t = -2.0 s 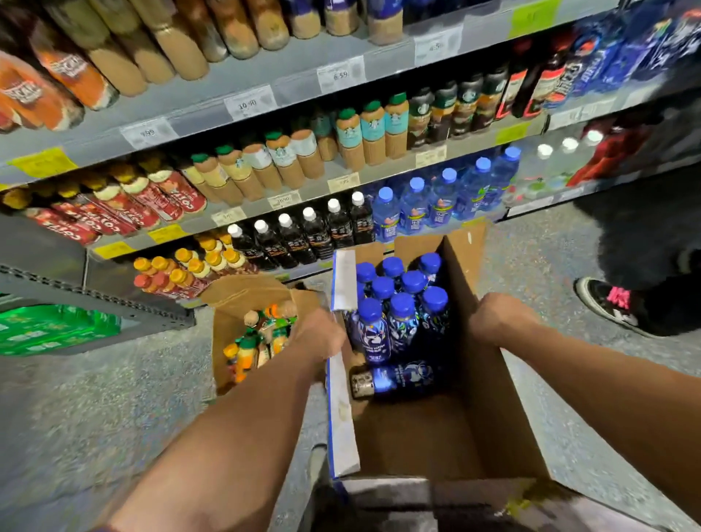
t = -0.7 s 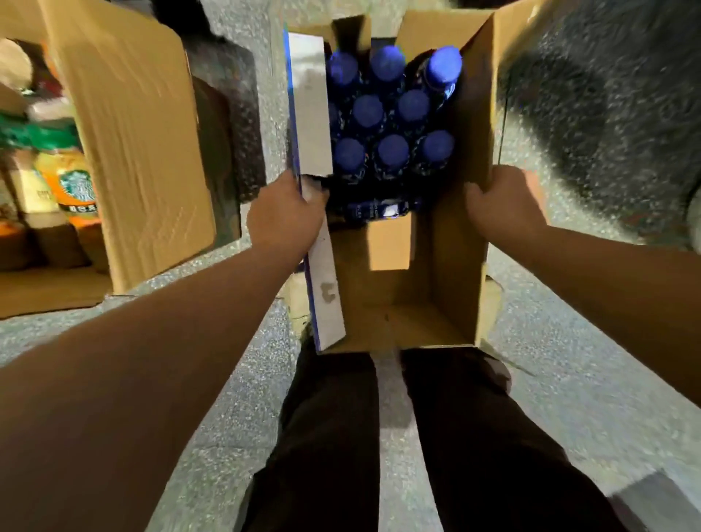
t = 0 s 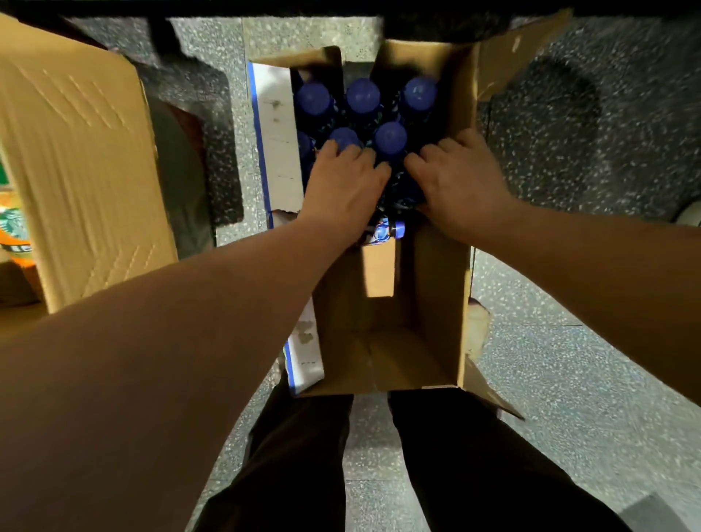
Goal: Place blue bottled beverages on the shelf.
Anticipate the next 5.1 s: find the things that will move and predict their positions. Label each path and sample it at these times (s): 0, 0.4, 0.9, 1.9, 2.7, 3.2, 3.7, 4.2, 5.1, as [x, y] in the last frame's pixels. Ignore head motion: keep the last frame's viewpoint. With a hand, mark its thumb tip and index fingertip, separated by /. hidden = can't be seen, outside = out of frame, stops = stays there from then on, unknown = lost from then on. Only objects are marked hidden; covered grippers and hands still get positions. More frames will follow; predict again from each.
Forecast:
left hand: [368, 188]/[375, 161] [384, 111]/[376, 57] unknown
right hand: [430, 199]/[429, 179] [490, 115]/[518, 40] unknown

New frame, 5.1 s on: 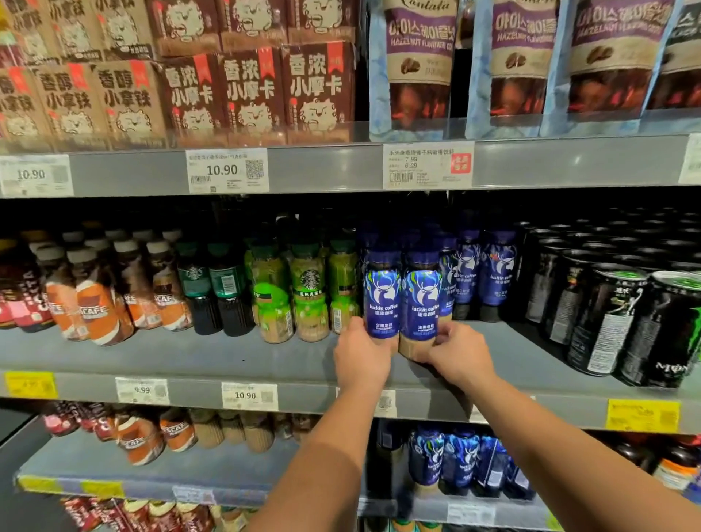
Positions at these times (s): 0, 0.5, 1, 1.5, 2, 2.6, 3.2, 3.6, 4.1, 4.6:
left hand: [392, 335]/[371, 328] [381, 329]/[363, 330] [355, 358]/[345, 346] outside outside outside outside outside outside outside
right hand: [405, 347]/[418, 337] [404, 347]/[415, 343] [433, 358]/[441, 354] outside outside outside outside outside outside outside

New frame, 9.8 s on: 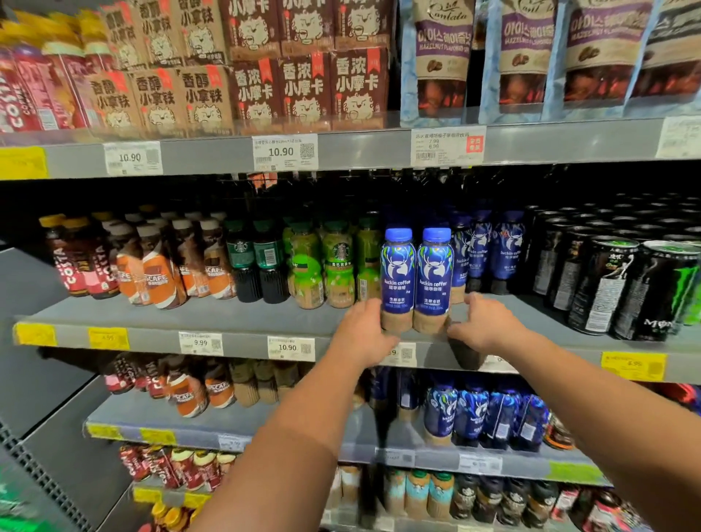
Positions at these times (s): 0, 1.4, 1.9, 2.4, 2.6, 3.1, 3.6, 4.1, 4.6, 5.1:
blue Luckin coffee bottle: hidden outside outside outside outside outside outside outside outside [450, 530]
left hand: [397, 336]/[384, 305] outside outside outside outside outside outside outside outside [507, 487]/[495, 417]
right hand: [444, 323]/[462, 313] outside outside outside outside outside outside outside outside [574, 486]/[553, 402]

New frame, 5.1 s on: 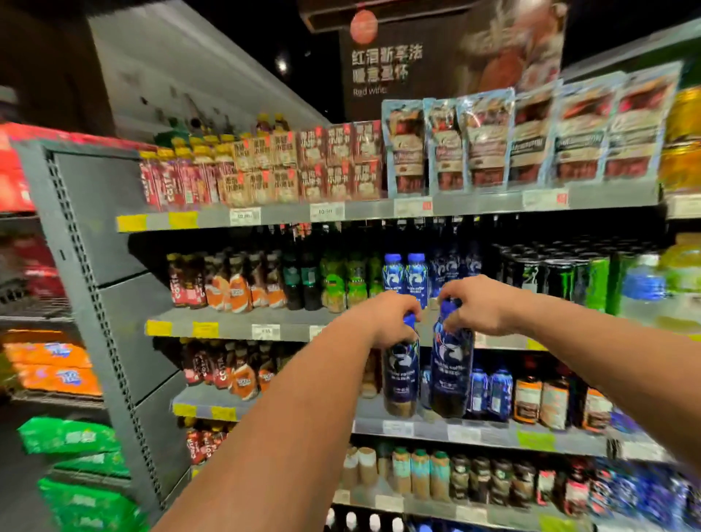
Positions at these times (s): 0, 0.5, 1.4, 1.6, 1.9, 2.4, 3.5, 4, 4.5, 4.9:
blue Luckin coffee bottle: [401, 367] [419, 323] [441, 285] stops
blue Luckin coffee bottle: [450, 360] [478, 331] [481, 286] [474, 286] [465, 292] [468, 293] [468, 284] [459, 280] stops
left hand: [418, 336]/[419, 317] [433, 295]/[433, 277] [450, 256]/[445, 247] [448, 263]/[443, 255] [448, 263]/[441, 252] [450, 292]/[431, 276] [455, 285]/[467, 289] [456, 282]/[470, 284] [458, 285]/[471, 288] [467, 291]/[468, 297]
right hand: [438, 327]/[439, 307] [466, 297]/[466, 282] [477, 256]/[477, 247] [471, 256]/[470, 250] [459, 262]/[460, 250] [460, 313]/[469, 293] [495, 284]/[478, 292] [488, 280]/[465, 292] [484, 281]/[459, 291] [485, 286]/[484, 296]

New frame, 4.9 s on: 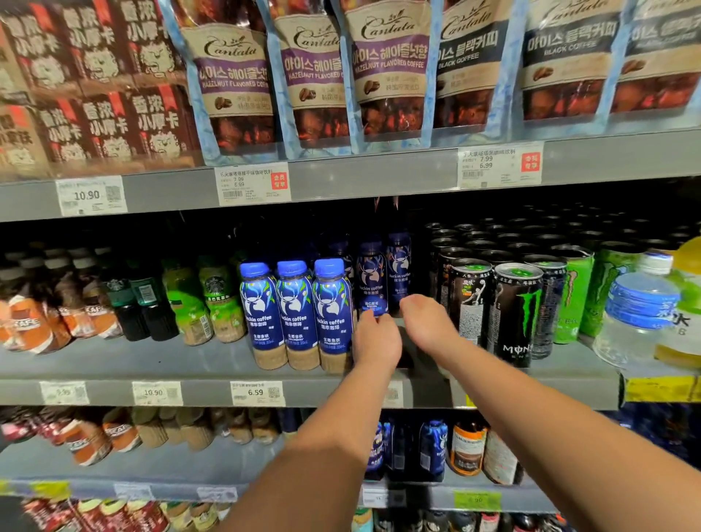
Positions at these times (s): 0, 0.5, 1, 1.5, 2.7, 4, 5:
left hand: [378, 313]/[383, 318] [353, 395]/[346, 379] outside outside outside outside [246, 445]/[270, 390]
right hand: [407, 304]/[403, 322] [401, 392]/[409, 382] outside outside outside outside [297, 451]/[331, 414]

